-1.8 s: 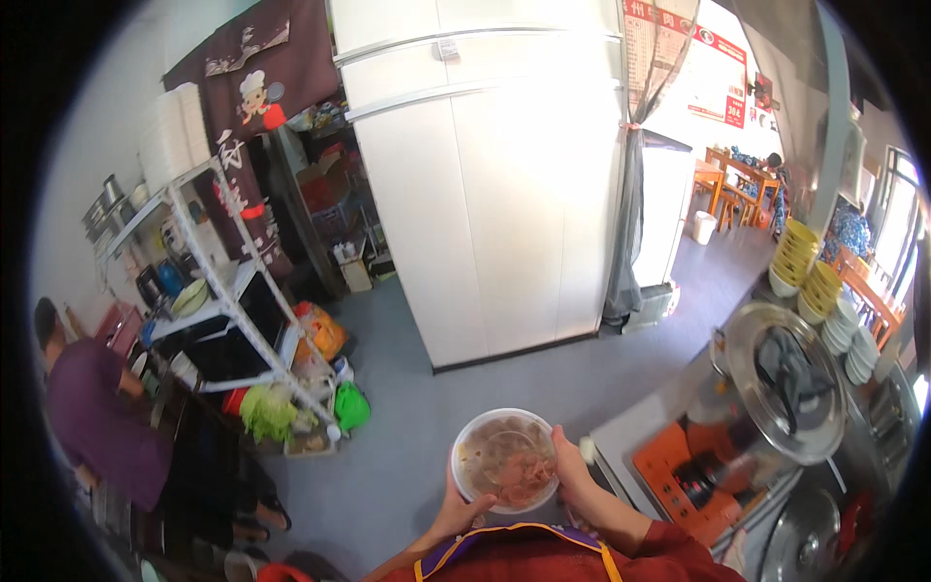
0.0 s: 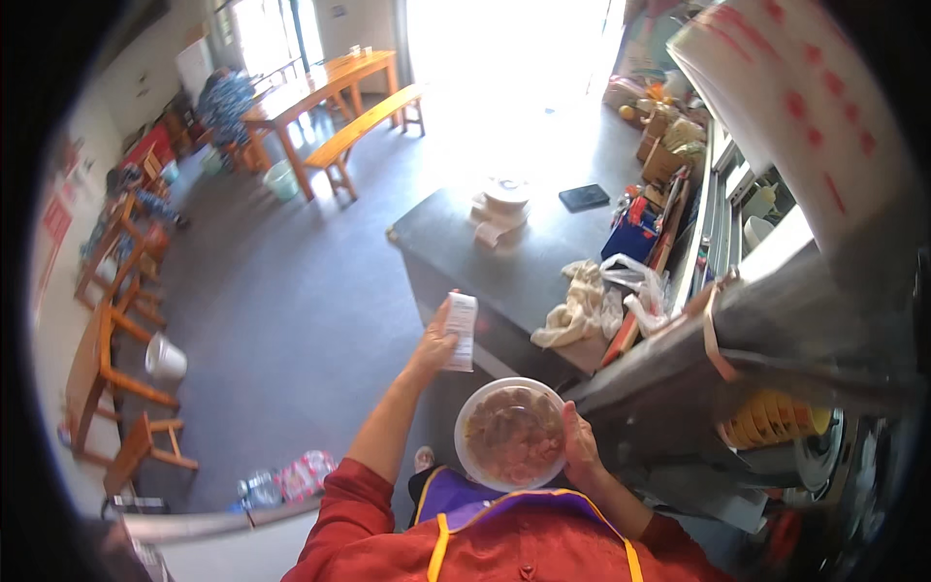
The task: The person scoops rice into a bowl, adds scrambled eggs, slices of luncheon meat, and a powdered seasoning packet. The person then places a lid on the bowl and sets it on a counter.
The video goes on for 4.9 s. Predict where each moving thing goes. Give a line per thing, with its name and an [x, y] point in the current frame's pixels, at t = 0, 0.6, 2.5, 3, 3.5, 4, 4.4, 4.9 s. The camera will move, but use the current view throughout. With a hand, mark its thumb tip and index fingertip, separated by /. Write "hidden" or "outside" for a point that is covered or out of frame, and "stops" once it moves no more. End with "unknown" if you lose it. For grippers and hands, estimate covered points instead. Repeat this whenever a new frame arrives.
clear lidded takeout container of food: [512, 434] [536, 278] hidden hidden hidden hidden hidden hidden
white paper receipt: [460, 332] [494, 310] hidden hidden hidden hidden hidden hidden
kitchen scissors: hidden hidden hidden [743, 178] [743, 178] [743, 178] [740, 172] [791, 167]
left hand: [457, 333]/[455, 288] [489, 307]/[494, 296] unknown
right hand: [570, 398]/[542, 402] [575, 286]/[567, 287] [776, 537]/[772, 539] [799, 459]/[794, 462] [813, 268]/[811, 269] [737, 190]/[733, 187] [734, 185]/[731, 184] [787, 178]/[787, 178]

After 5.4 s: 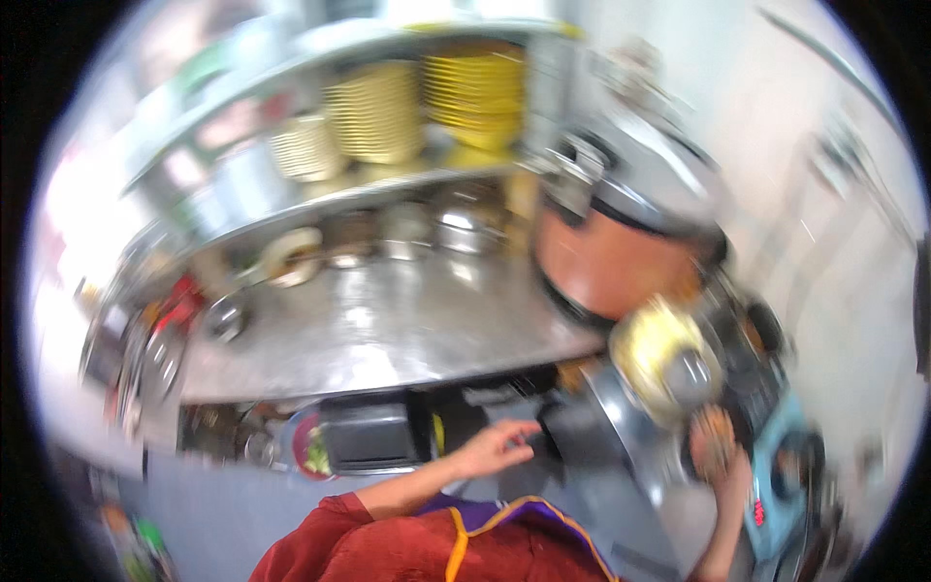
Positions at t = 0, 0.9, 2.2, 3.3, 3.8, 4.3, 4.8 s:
yellow patterned bowl: hidden hidden [288, 343] [369, 284] [374, 281] [321, 302] [318, 285]
metal slotted ladle: [306, 258] [306, 258] [299, 261] [406, 244] [386, 248] [359, 259] [366, 245]
left hand: [526, 456]/[534, 428] [262, 407]/[262, 404] [281, 364]/[285, 358] [343, 289]/[351, 292] [342, 288]/[356, 289] [292, 312]/[306, 312] [290, 293]/[304, 291]
right hand: [716, 461]/[729, 452] [297, 140]/[310, 129] [319, 276]/[304, 258] [436, 241]/[432, 246] [426, 254]/[417, 244] [376, 255]/[373, 256] [385, 240]/[380, 244]

